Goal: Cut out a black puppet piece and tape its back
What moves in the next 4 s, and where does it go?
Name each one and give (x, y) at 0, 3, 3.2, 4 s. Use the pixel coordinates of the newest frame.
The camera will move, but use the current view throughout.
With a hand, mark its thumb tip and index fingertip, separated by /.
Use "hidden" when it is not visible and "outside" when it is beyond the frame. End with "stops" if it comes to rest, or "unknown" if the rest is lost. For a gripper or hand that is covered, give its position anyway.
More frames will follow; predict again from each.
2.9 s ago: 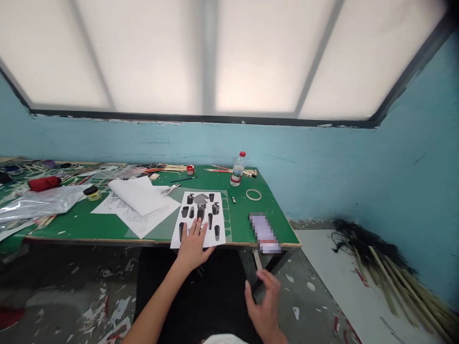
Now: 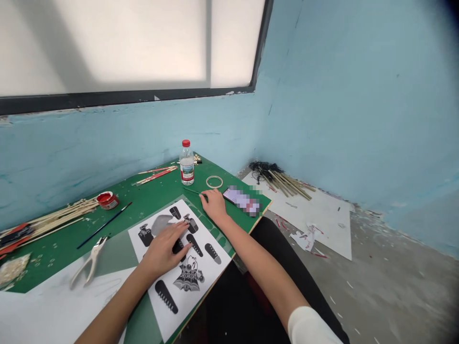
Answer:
green craft knife: (194, 191) (208, 192) (208, 190) (213, 201)
left hand: (189, 243)/(189, 226) (231, 321)/(221, 299) outside/(228, 319) (234, 317)/(233, 278)

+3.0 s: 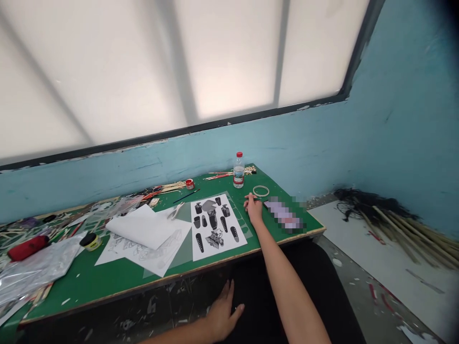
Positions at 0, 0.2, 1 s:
left hand: (241, 311)/(239, 290) (239, 329)/(239, 306) (239, 292)/(246, 263)

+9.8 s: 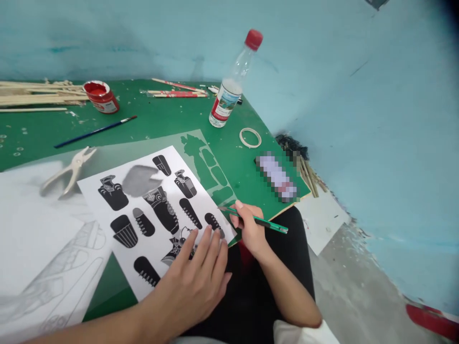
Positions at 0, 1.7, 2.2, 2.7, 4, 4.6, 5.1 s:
green craft knife: (257, 221) (245, 240) stops
right hand: (236, 200)/(237, 227) (216, 220)/(225, 235) (216, 222)/(225, 234) (213, 220)/(224, 234) (214, 218)/(227, 235) stops

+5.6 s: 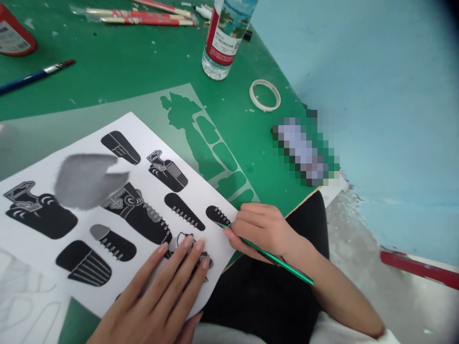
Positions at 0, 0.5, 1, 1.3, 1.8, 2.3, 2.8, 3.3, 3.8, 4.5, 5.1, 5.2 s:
green craft knife: (269, 255) (270, 256) (271, 257) (272, 259) (272, 261) (274, 264) (276, 266) (278, 268) (279, 269) (280, 270) (280, 280) (280, 278)
right hand: (226, 227)/(242, 242) (226, 229)/(244, 244) (228, 230)/(246, 246) (229, 231)/(246, 246) (230, 233)/(246, 246) (232, 236)/(248, 247) (234, 237)/(250, 249) (235, 239)/(252, 251) (237, 240)/(253, 253) (238, 241)/(253, 253) (239, 242)/(254, 261) (240, 241)/(254, 262)

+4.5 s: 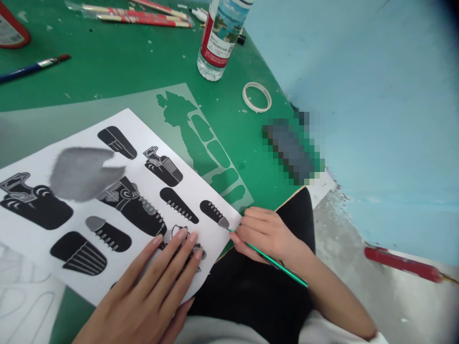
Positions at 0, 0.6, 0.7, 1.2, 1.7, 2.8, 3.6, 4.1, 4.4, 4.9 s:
white sheet printed with black puppet pieces: (119, 203) (119, 203) (119, 203) (119, 203) (89, 227) (116, 226) (109, 222) (109, 222) (106, 227) (63, 282)
green craft knife: (268, 257) (267, 266) (267, 264) (268, 264) (271, 241) (255, 199) (218, 196) (216, 197) (260, 221) (245, 237)
left hand: (197, 297)/(203, 251) (196, 298)/(202, 250) (196, 297)/(203, 251) (197, 296)/(205, 251) (189, 312)/(185, 259) (169, 275)/(189, 249) (171, 268)/(187, 237) (172, 270)/(185, 239) (171, 266)/(185, 235) (149, 234)/(156, 195)
right hand: (230, 232)/(243, 244) (231, 233)/(244, 251) (231, 232)/(244, 251) (230, 233)/(243, 248) (230, 217)/(252, 236) (212, 202)/(212, 196) (188, 208)/(195, 229) (185, 211)/(193, 232) (214, 214)/(206, 217) (221, 218)/(194, 231)

